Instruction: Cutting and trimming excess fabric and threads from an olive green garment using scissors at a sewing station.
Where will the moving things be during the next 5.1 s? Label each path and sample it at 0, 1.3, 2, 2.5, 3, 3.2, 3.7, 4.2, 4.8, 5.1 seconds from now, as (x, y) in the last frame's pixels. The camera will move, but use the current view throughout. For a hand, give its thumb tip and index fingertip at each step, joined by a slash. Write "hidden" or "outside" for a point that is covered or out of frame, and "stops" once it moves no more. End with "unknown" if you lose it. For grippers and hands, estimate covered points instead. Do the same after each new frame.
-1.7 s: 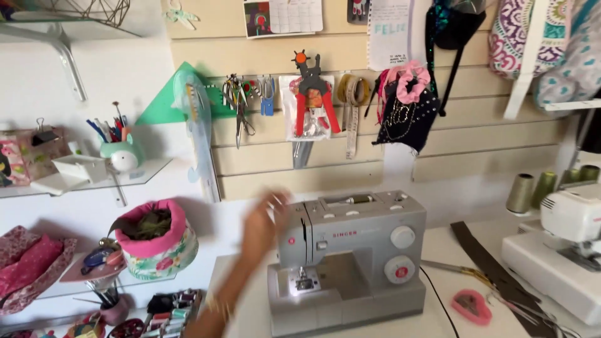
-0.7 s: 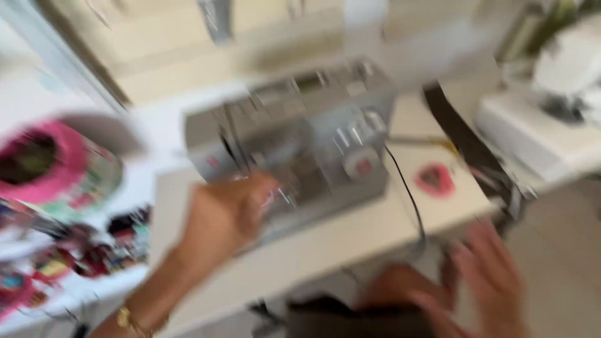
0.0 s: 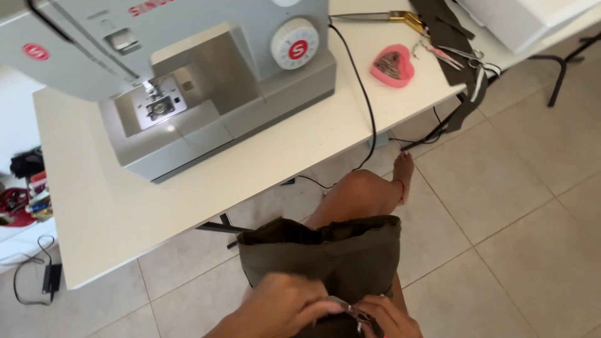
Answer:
silver scissors: (351, 311) (378, 284) (362, 257) (372, 263) (380, 262) (377, 258) (383, 260) (352, 266) (342, 242) (340, 238)
left hand: (340, 305)/(326, 310) (339, 236)/(340, 229) (341, 234)/(341, 232) (345, 218)/(345, 218) (353, 221)/(356, 224) (357, 229)/(355, 233) (324, 227)/(325, 224) (298, 237)/(300, 236) (297, 230)/(299, 234) (297, 231)/(299, 235)
right hand: (369, 319)/(357, 305) (363, 312)/(369, 285) (356, 276)/(364, 259) (364, 276)/(373, 265) (371, 279)/(383, 265) (368, 273)/(378, 261) (373, 274)/(385, 263) (351, 280)/(356, 266) (364, 248)/(360, 239) (361, 244)/(358, 236)

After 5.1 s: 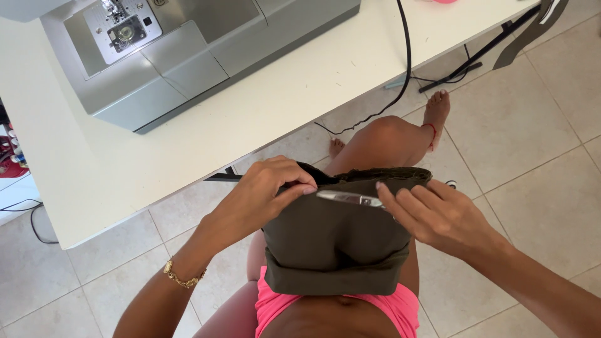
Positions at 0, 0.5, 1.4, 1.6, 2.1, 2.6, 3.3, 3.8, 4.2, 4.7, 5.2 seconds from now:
silver scissors: (366, 200) (398, 182) (384, 198) (395, 210) (449, 226) (580, 238) outside (434, 202) (452, 224) (410, 227) outside
olive green garment: (336, 233) (342, 233) (342, 238) (340, 238) (349, 240) (391, 265) (385, 293) (342, 243) (344, 233) (338, 233) (347, 220)
left hand: (314, 190)/(316, 194) (311, 181)/(317, 183) (312, 170)/(314, 163) (310, 171)/(318, 162) (312, 237)/(300, 218) (410, 288)/(416, 272) outside/(349, 326) (367, 239)/(356, 211) (378, 203)/(378, 204) (385, 201)/(385, 208) (365, 213)/(365, 194)
right hand: (387, 203)/(383, 193) (373, 197)/(389, 176) (367, 213)/(385, 208) (374, 224)/(394, 217) (416, 228)/(426, 224) (484, 249)/(484, 218) (570, 287)/outside (405, 192)/(407, 191) (426, 203)/(428, 205) (387, 223)/(390, 227) outside

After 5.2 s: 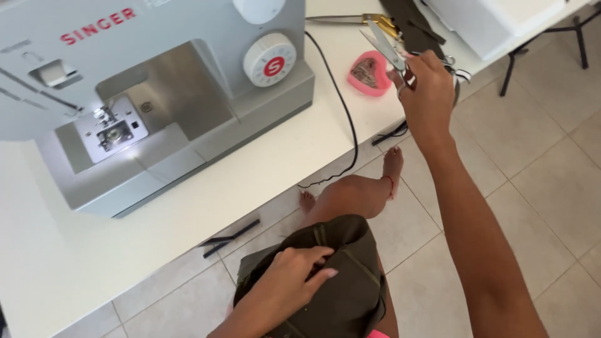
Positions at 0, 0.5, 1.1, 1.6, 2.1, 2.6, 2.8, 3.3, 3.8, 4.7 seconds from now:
silver scissors: (398, 64) (356, 109) (407, 120) (398, 111) (399, 80) (405, 42) (415, 43) (433, 48) (437, 50) (344, 304)
olive green garment: (319, 277) (319, 276) (324, 265) (327, 263) (326, 264) (318, 276) (319, 285) (320, 284) (319, 284) (320, 274)
left hand: (335, 269)/(333, 250) (310, 292)/(310, 271) (298, 287)/(300, 266) (305, 285)/(308, 266) (297, 286)/(300, 267) (285, 296)/(290, 274) (283, 300)/(289, 278) (282, 304)/(288, 281) (293, 305)/(297, 281) (323, 302)/(320, 309)
right hand: (393, 73)/(406, 82) (380, 120)/(360, 92) (387, 127)/(390, 115) (386, 128)/(389, 115) (407, 106)/(395, 94) (397, 62)/(392, 52) (398, 61)/(395, 53) (418, 40)/(400, 54) (416, 53)/(411, 72) (322, 321)/(334, 323)

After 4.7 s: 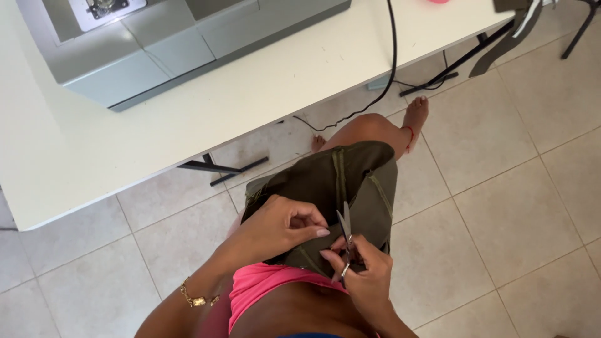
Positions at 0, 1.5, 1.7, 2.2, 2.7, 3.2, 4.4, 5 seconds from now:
silver scissors: (348, 240) (330, 192) (341, 207) (446, 172) (425, 161) (373, 197) (358, 204) (347, 212)
olive green garment: (329, 207) (322, 212) (322, 212) (337, 235) (332, 215) (332, 211) stops
left hand: (328, 232)/(324, 239) (252, 241)/(256, 247) (265, 256)/(257, 248) (306, 249)/(293, 237) (310, 193)/(310, 191) (309, 185)/(310, 179) (307, 168)/(308, 185) (299, 163)/(301, 175)
right hand: (323, 252)/(335, 256) (347, 206)/(329, 192) (336, 229)/(335, 224) (415, 182)/(415, 185) (399, 161)/(402, 161) (375, 236)/(380, 200) (378, 220)/(382, 205) (367, 230)/(373, 212)

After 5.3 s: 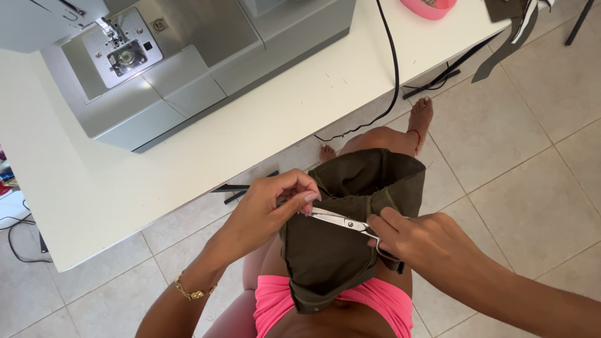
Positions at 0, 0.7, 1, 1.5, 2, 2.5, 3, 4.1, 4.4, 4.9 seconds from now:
silver scissors: (351, 223) (383, 189) (377, 184) (360, 184) (359, 184) (353, 176) (331, 182) (377, 170) (389, 170) (300, 250)
left hand: (315, 193)/(316, 204) (322, 172)/(322, 172) (320, 165)/(325, 160) (320, 165)/(325, 160) (317, 164)/(320, 161) (305, 161)/(308, 155) (268, 207)/(272, 193) outside/(17, 152) (134, 181)/(138, 173) (297, 213)/(277, 223)
right hand: (378, 231)/(385, 229) (416, 211)/(413, 216) (385, 197)/(419, 209) (362, 199)/(397, 203) (365, 199)/(398, 205) (357, 194)/(392, 200) (356, 209)/(377, 184) (403, 195)/(418, 170) (399, 197)/(405, 186) (301, 249)/(297, 247)

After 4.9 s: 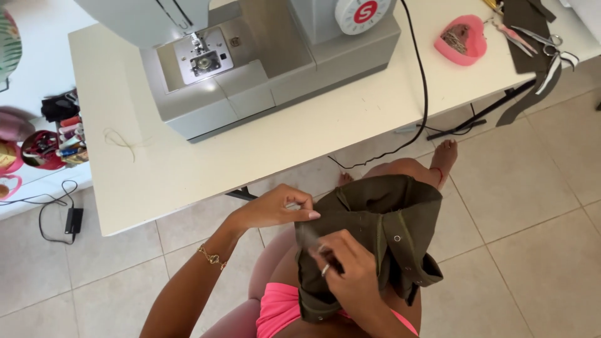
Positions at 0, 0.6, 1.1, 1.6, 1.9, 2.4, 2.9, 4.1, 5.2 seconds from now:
silver scissors: (317, 250) (314, 271) (364, 247) (356, 245) (360, 242) (525, 48) (500, 35) (459, 314) (455, 334)
olive green garment: (366, 239) (368, 239) (363, 250) (365, 244) (368, 238) (361, 239) (361, 232) (384, 251) (385, 262)
left hand: (319, 215)/(300, 222) (323, 219)/(307, 230) (378, 234)/(366, 240) (368, 229)/(356, 234) (366, 227)/(360, 234) (333, 185)/(343, 219) (332, 201)/(337, 217) (329, 272)/(323, 281) (319, 273)/(325, 280)
right hand: (318, 249)/(316, 245) (324, 271)/(327, 272) (373, 250)/(370, 251) (358, 252)/(360, 252) (353, 248)/(355, 255) (512, 61)/(510, 81) (492, 32)/(500, 32) (457, 274)/(454, 285) (457, 293)/(452, 308)

